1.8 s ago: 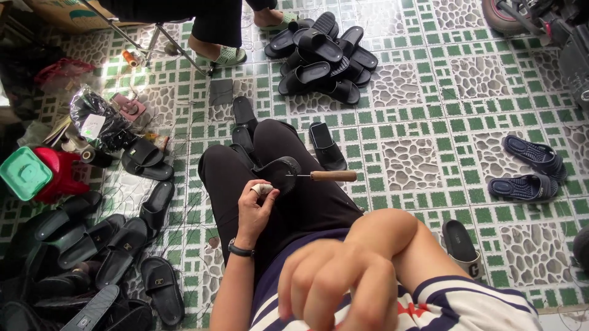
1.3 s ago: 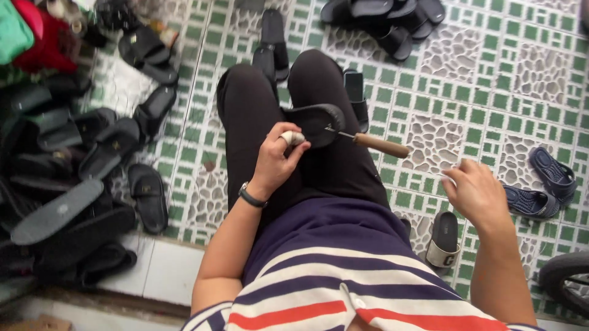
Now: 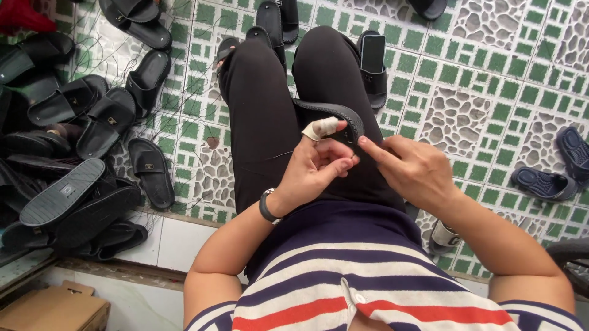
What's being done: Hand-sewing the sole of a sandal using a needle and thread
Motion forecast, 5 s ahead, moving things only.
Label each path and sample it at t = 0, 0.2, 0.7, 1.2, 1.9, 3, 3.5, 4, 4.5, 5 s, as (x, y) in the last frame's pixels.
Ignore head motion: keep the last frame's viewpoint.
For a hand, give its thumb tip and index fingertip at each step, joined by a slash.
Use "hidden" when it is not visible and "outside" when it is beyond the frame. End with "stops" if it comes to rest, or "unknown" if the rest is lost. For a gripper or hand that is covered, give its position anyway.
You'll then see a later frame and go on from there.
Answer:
black slide sandal: (329, 122) (323, 121) (332, 129) (324, 140) (324, 122) (322, 123) (326, 124) (323, 126) stops
wooden-handled sewing awl: hidden hidden hidden outside (371, 146) (410, 141) (391, 146) (393, 150) (385, 165) (477, 173)
black sewing thread: (281, 154) (370, 147) hidden hidden (312, 121) (256, 126) (262, 129) (270, 132) (267, 132) (288, 134)
left hand: (352, 161)/(345, 124) (349, 153)/(360, 126) (336, 179)/(339, 133) (226, 116)/(206, 111) (294, 82)/(312, 98) (330, 152)/(326, 122) (343, 158)/(323, 153) (345, 164)/(341, 134) (332, 160)/(323, 123) (340, 164)/(335, 124)
right hand: (382, 151)/(364, 140) (422, 166)/(400, 141) (364, 175)/(352, 172) outside (366, 124)/(340, 119) (379, 142)/(350, 130) (365, 148)/(354, 132) (370, 154)/(355, 143) (359, 166)/(350, 162) (409, 174)/(411, 181)

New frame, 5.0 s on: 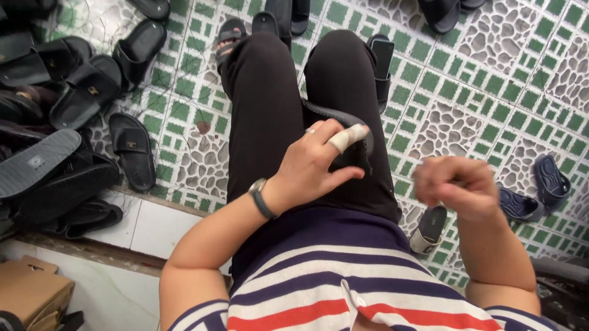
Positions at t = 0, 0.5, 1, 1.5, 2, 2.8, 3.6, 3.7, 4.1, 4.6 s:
wooden-handled sewing awl: (482, 193) (564, 212) (397, 162) (401, 146) (409, 150) (416, 152) (409, 156) (410, 159) (415, 170) (571, 175)
black sewing thread: (305, 128) (322, 132) (310, 124) (296, 115) (279, 105) (271, 112) (284, 119) (284, 122) (277, 112) (324, 134)
left hand: (359, 170)/(363, 128) (285, 116)/(273, 117) (344, 149)/(334, 154) (364, 154)/(365, 132) (322, 142)/(328, 116) (362, 164)/(345, 141) (356, 169)/(358, 138) (362, 168)/(364, 138) (368, 167)/(361, 130) (294, 120)/(281, 124)
right hand: (430, 191)/(432, 198) (536, 202)/(524, 214) (384, 145)/(373, 135) (376, 144)/(368, 122) (399, 147)/(374, 134) (388, 153)/(373, 138) (394, 162)/(376, 143) (410, 169)/(384, 143) (386, 170)/(382, 162) (517, 178)/(537, 186)

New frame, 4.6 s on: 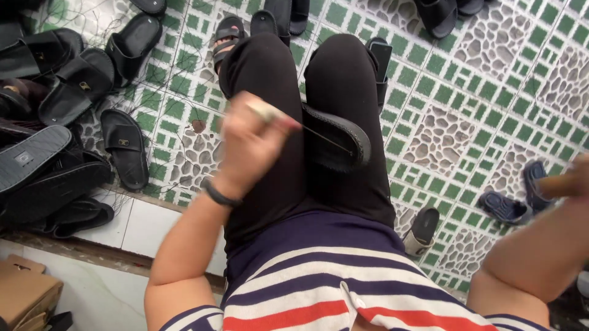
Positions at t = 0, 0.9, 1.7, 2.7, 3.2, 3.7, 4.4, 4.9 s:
black slide sandal: (336, 138) (334, 148) (336, 136) (326, 126) (336, 136) (333, 142) (338, 145) (333, 144)
wooden-handled sewing awl: (558, 186) (387, 166) (430, 159) (408, 169) (397, 174) (576, 147) (390, 165) (409, 155)
black sewing thread: (324, 139) (330, 150) (265, 140) (276, 138) (276, 138) (302, 129) (324, 143) (297, 142)
left hand: (296, 124)/(283, 128) (329, 126)/(333, 122) (351, 170)/(347, 145) (370, 171)/(369, 141) (349, 181)/(350, 131) (257, 111)/(253, 118) (312, 108)/(326, 123) (220, 98)/(212, 98)
right hand: (508, 187)/(526, 195) (376, 149)/(354, 138) (397, 161)/(371, 148) (397, 160)/(372, 146) (374, 180)/(367, 179) (536, 170)/(521, 153) (382, 148)/(355, 143) (395, 156)/(367, 145)

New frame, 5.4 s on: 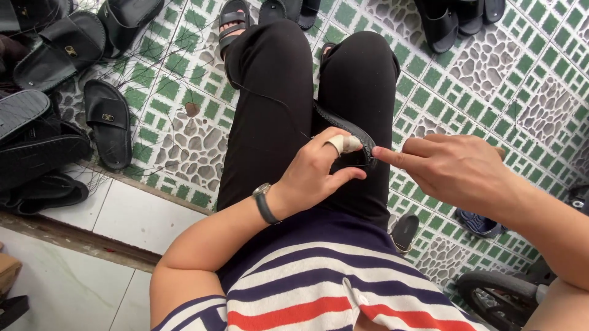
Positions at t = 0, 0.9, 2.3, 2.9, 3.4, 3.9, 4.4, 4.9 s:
black slide sandal: (346, 134) (326, 142) (349, 138) (355, 136) (355, 135) (334, 130) (383, 145) (379, 135)
wooden-handled sewing awl: (442, 154) (397, 195) (388, 204) (391, 201) (397, 193) (380, 196) (409, 192) (416, 180)
black sewing thread: (290, 115) (267, 133) (285, 155) hidden hidden hidden hidden (406, 241)
left hand: (363, 174)/(359, 149) (372, 200)/(362, 184) (353, 194)/(371, 176) (350, 185)/(353, 174) (341, 180)/(348, 140) (323, 175)/(324, 124) (356, 186)/(367, 147) (154, 252)/(113, 282)
right hand: (408, 166)/(378, 147) (386, 195)/(381, 185) (375, 195)/(378, 192) (380, 193)/(381, 190) (379, 182)/(386, 178) (361, 188)/(366, 172) (389, 184)/(395, 166) (398, 177)/(397, 162)

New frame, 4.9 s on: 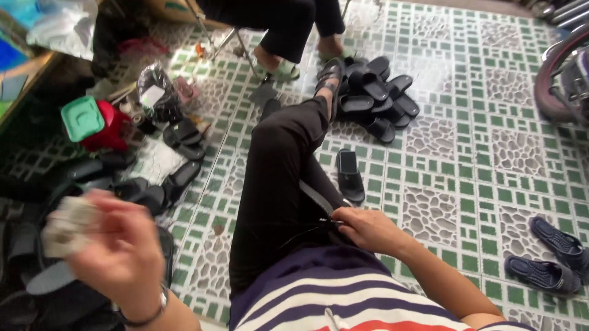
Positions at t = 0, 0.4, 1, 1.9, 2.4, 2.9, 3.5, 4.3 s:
wooden-handled sewing awl: (352, 223) (349, 228) (353, 230) (366, 234) stops
left hand: (139, 210)/(123, 200) (315, 229)/(310, 212) (291, 215)/(260, 184) stops
right hand: (341, 228)/(336, 218) (339, 232)/(334, 217) (339, 232)/(335, 225) (271, 261)/(260, 263) stops

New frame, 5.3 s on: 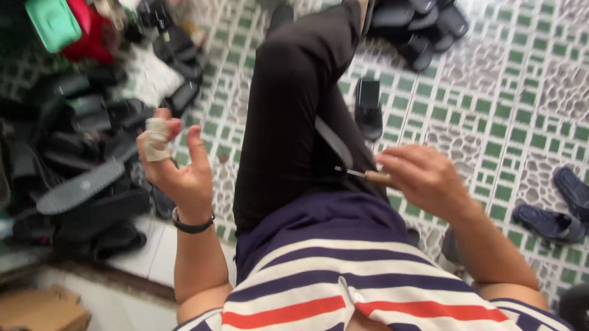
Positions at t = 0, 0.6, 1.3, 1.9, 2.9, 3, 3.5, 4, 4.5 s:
black slide sandal: (331, 149) (330, 135) (331, 135) (327, 128) (309, 125) (309, 125) (300, 124) (304, 127) (305, 130)
wooden-handled sewing awl: (377, 177) (368, 171) (362, 162) hidden (462, 204) (565, 166) (361, 169) (375, 170) (379, 160)
black sewing thread: hidden hidden hidden hidden (318, 165) (275, 142) (270, 146) (263, 150) (255, 156)
left hand: (209, 128)/(181, 120) (335, 177)/(330, 172) (335, 172)/(331, 148) (352, 164)/(350, 148) (285, 146)/(274, 156) (219, 117)/(207, 123) (324, 168)/(329, 175) (344, 180)/(331, 176) (325, 172)/(317, 146)
right hand: (376, 174)/(369, 164) (358, 163)/(357, 157) (354, 167)/(351, 153) (402, 175)/(378, 154) (455, 180)/(466, 172) (553, 182)/(549, 178) (348, 157)/(336, 150) (360, 179)/(352, 153) (366, 161)/(342, 152)

